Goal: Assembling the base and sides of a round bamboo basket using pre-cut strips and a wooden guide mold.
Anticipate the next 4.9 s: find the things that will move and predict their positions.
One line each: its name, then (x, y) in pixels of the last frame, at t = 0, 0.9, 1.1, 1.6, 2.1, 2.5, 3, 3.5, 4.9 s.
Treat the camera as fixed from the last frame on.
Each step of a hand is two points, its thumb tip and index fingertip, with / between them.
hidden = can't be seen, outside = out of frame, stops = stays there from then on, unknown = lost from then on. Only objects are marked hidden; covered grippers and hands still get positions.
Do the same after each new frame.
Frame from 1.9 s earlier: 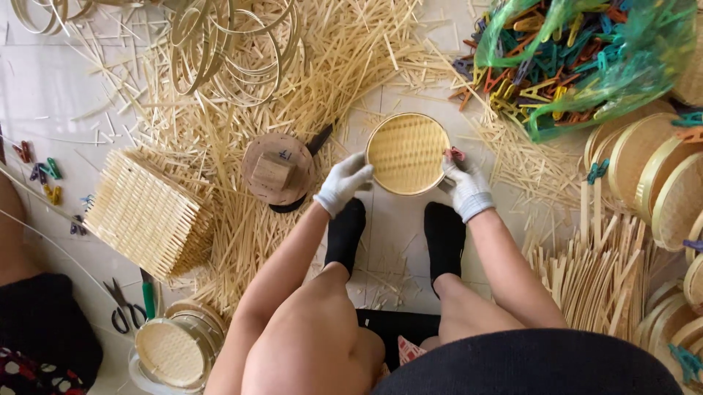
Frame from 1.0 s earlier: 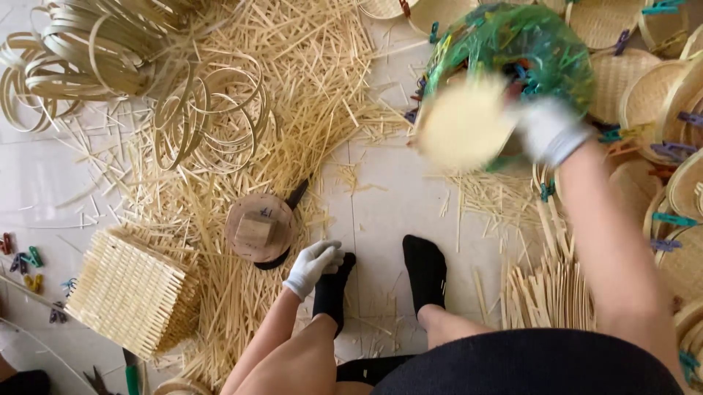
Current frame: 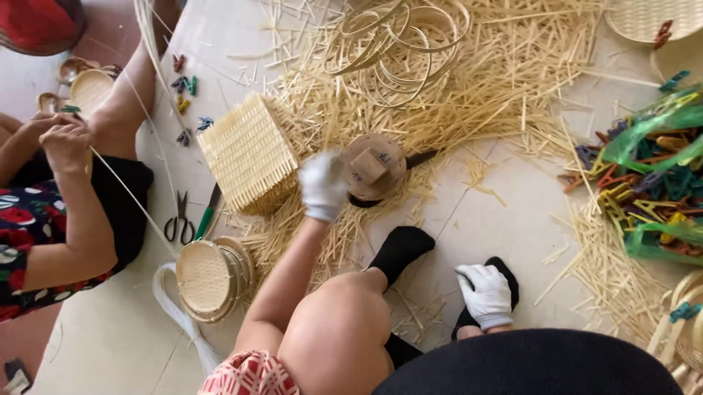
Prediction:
square woven bamboo mat: (248, 151) (252, 138) (405, 126) (515, 215) (471, 219) (461, 233) (470, 237) (465, 235) (476, 237)
round wooden mold with block handle: (373, 166) (373, 166) (373, 166) (373, 166) (373, 166) (384, 167) (475, 230) (482, 234) (479, 237)
left hand: (338, 167)/(335, 157) (241, 152)/(234, 141) (360, 178)/(375, 157) (410, 185)/(416, 176) (415, 213)/(423, 194) (384, 190)/(383, 155) (460, 242)/(471, 208) (466, 255)/(484, 213) (464, 252)/(482, 211)
right hand: (457, 275)/(456, 269) (460, 275)/(461, 269) (455, 274)/(459, 256) (527, 251)/(527, 235) (552, 240)/(551, 227) (491, 248)/(496, 243) (519, 250)/(502, 237) (501, 255)/(501, 248) (502, 242)/(493, 234)

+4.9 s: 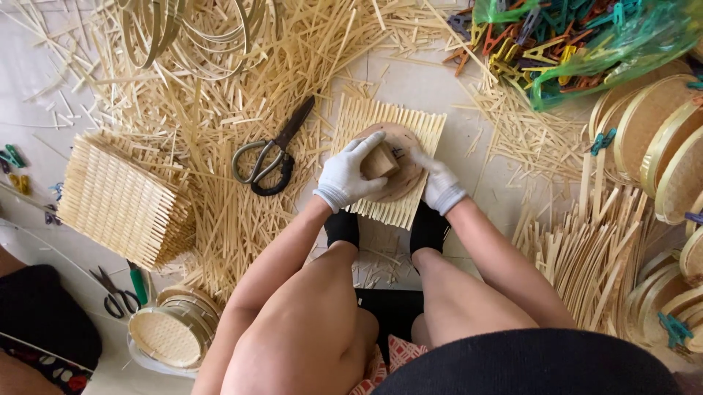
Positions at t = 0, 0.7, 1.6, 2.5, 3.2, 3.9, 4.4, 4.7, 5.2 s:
square woven bamboo mat: (387, 160) (379, 158) (383, 159) (384, 160) (383, 161) (383, 161) (382, 136) (391, 144) (388, 135)
bunch of thin bamboo strips: hidden hidden (301, 148) (297, 151) (302, 150) (220, 226) (210, 195) hidden hidden
left hand: (383, 181)/(380, 131) (317, 191)/(314, 189) (321, 199)/(319, 200) (314, 198)/(313, 197) (322, 201)/(322, 199) (242, 256)/(225, 262) (246, 241)/(240, 237) (317, 179)/(328, 159) (375, 141)/(380, 103)
right hand: (416, 150)/(406, 144) (405, 166)/(399, 157) (406, 166)/(400, 154) (405, 167)/(399, 156) (406, 167)/(399, 157) (405, 163)/(400, 152) (400, 153)/(373, 147) (416, 162)/(388, 161) (421, 149)/(406, 115)

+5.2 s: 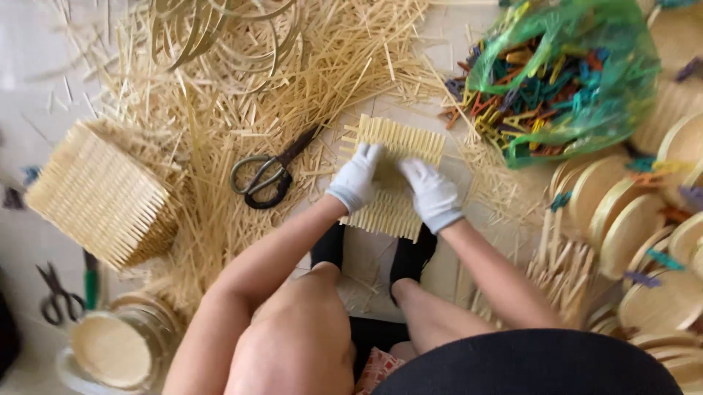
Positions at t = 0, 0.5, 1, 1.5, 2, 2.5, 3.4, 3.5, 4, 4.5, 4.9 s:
square woven bamboo mat: (393, 178) (391, 177) (393, 177) (399, 164) (399, 163) (396, 164) (396, 167) (397, 166) (399, 168) (402, 161) (398, 165)
left hand: (376, 181)/(386, 148) (383, 157)/(383, 129) (383, 156)/(382, 133) (377, 172)/(394, 153) (370, 203)/(397, 167) (361, 202)/(393, 171) (363, 200)/(394, 175) (365, 199)/(393, 175) (386, 213)/(399, 173) (392, 224)/(405, 171) (390, 225)/(403, 170)
right hand: (415, 194)/(406, 162) (408, 190)/(418, 132) (409, 187)/(419, 138) (411, 176)/(409, 165) (406, 214)/(414, 166) (402, 216)/(410, 169) (405, 215)/(410, 171) (406, 214)/(410, 171) (397, 216)/(410, 172) (392, 216)/(413, 174) (387, 221)/(410, 177)

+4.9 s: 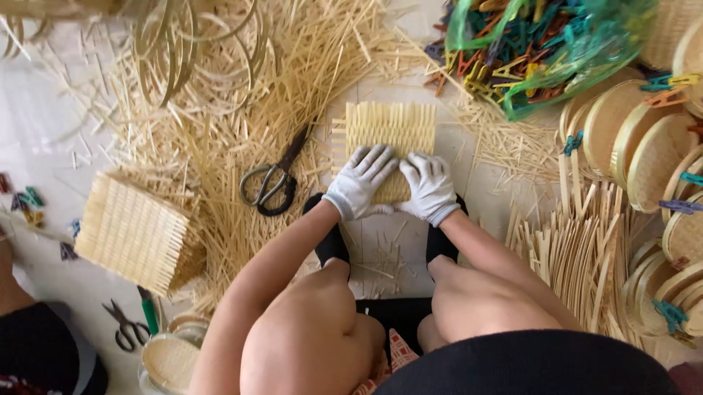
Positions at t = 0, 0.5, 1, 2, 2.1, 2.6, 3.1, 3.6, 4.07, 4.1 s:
square woven bamboo mat: (389, 151) (392, 147) (388, 163) (389, 165) (387, 166) (386, 171) (389, 166) stops
bamboo hoop: hidden hidden hidden hidden hidden hidden hidden (226, 63) (221, 128) (231, 124)
thin bamboo hoop: hidden hidden hidden hidden hidden hidden hidden (222, 64) (218, 132) (227, 128)
left hand: (392, 212)/(393, 156) (387, 201)/(396, 159) (394, 210)/(396, 165) (371, 174)/(355, 159) (371, 173)/(351, 162) (365, 173)/(344, 163) (334, 140)/(325, 137) (250, 104)/(247, 104) (248, 149)/(245, 144) (255, 149)/(252, 145)
right hand: (392, 207)/(403, 160) (396, 201)/(404, 160) (372, 138)/(378, 120) (406, 169)/(433, 159) (405, 172)/(433, 162) (409, 173)/(434, 162) (404, 172)/(387, 162) stops

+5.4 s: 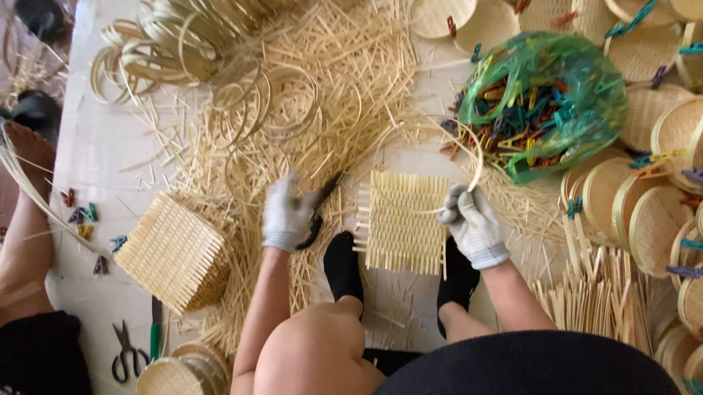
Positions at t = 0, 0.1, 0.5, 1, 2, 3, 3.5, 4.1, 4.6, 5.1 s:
bamboo hoop: (428, 165) (421, 168) (396, 170) (399, 213) (399, 219) (400, 223) (399, 230) stops
left hand: (313, 192)/(298, 167) (347, 200)/(340, 170) (384, 221)/(394, 209) (358, 209)/(356, 180) (367, 217)/(365, 201) (370, 220)/(367, 202) (369, 229)/(367, 210) (368, 227)/(367, 211) (383, 207)/(393, 198) (389, 208)/(400, 193)
right hand: (466, 193)/(458, 191) (457, 197)/(448, 195) (446, 195)/(442, 182) (431, 209)/(428, 202) (429, 212)/(433, 203) (431, 212)/(431, 202) (430, 223)/(431, 214) (425, 217)/(429, 212) (419, 204)/(417, 199) (418, 204)/(414, 198)

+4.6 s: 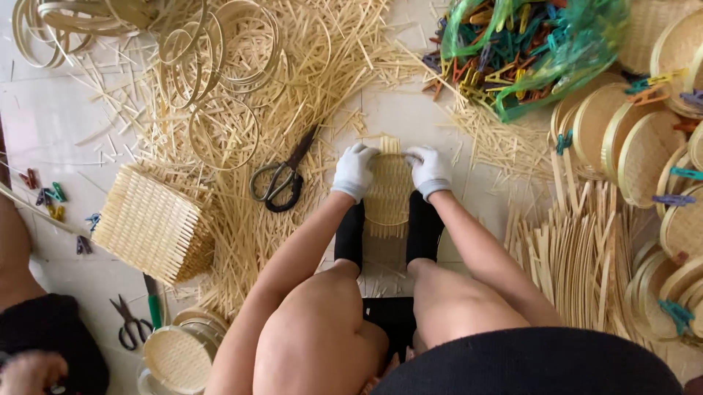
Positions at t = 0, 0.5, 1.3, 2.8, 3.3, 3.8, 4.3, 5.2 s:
left hand: (368, 164)/(377, 154) (374, 165)/(386, 148) (375, 164)/(380, 150) (355, 164)/(350, 155) (385, 221)/(395, 235) (364, 192)/(360, 203) (382, 165)/(382, 154) (384, 166)/(388, 161)
right hand: (407, 159)/(404, 154) (406, 159)/(400, 153) (388, 149)/(394, 153) (368, 147)/(374, 144) (339, 170)/(359, 175) (380, 130)/(389, 151) (424, 180)/(434, 172) (396, 162)/(402, 161)

